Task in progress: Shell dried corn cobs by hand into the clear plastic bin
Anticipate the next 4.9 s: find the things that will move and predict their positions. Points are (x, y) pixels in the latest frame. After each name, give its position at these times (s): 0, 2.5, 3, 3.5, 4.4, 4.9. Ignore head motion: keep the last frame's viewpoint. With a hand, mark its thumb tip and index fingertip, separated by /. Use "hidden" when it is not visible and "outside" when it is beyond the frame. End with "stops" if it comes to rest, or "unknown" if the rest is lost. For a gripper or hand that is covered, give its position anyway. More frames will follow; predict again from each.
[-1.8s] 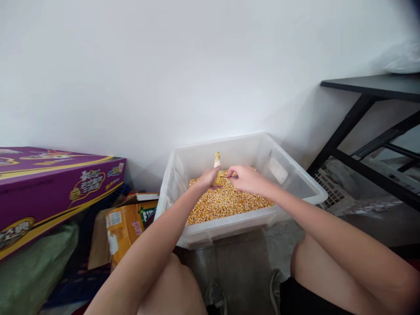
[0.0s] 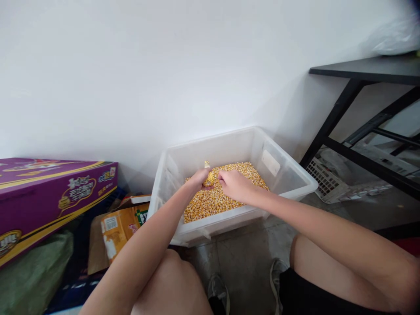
partly shelled dried corn cob: (209, 175) (218, 165) (214, 162) (217, 161) (220, 161) (219, 167)
small red-handled metal tool: (219, 179) hidden (222, 165) hidden hidden hidden
left hand: (214, 169)/(215, 175) (224, 162)/(221, 167) (219, 155)/(218, 166) (222, 154)/(222, 167) (226, 152)/(226, 166) (229, 163)/(228, 170)
right hand: (223, 183)/(219, 183) (227, 170)/(226, 173) (224, 168)/(224, 172) (224, 170)/(223, 174) (225, 170)/(224, 172) (222, 180)/(222, 177)

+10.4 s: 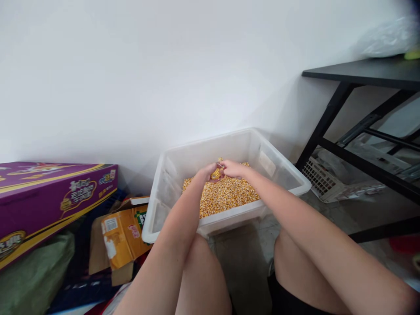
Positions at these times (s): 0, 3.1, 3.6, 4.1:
partly shelled dried corn cob: (217, 171) (215, 156) (212, 146) (222, 142)
right hand: (222, 174)/(219, 172) (218, 165)/(217, 165) (221, 162)/(220, 163) (222, 154)/(226, 156)

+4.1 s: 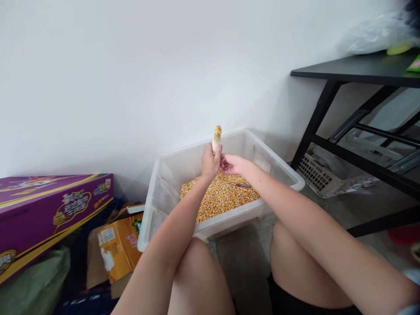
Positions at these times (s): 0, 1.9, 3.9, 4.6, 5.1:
partly shelled dried corn cob: (216, 145) (210, 149) (211, 155) stops
right hand: (217, 157)/(221, 159) (215, 153)/(212, 163) (216, 164)/(217, 167) unknown

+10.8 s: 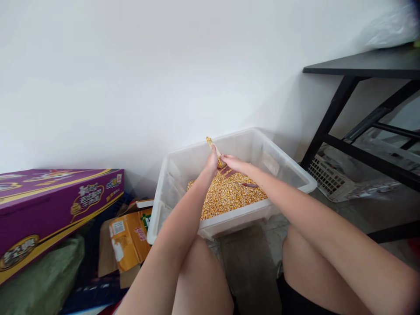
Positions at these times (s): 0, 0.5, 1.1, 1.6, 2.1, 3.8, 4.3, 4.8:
partly shelled dried corn cob: (215, 152) (217, 152) (216, 152) (220, 151) hidden (203, 159) (205, 159) (207, 162)
left hand: (212, 144)/(221, 153) (216, 143)/(224, 155) (216, 144)/(221, 156) (222, 146)/(225, 160) unknown
right hand: (218, 156)/(217, 161) (219, 154)/(218, 160) (222, 162)/(221, 159) (222, 159)/(225, 159) (224, 160)/(224, 158) (215, 175)/(216, 171) (213, 175)/(219, 175) (211, 175)/(217, 176)

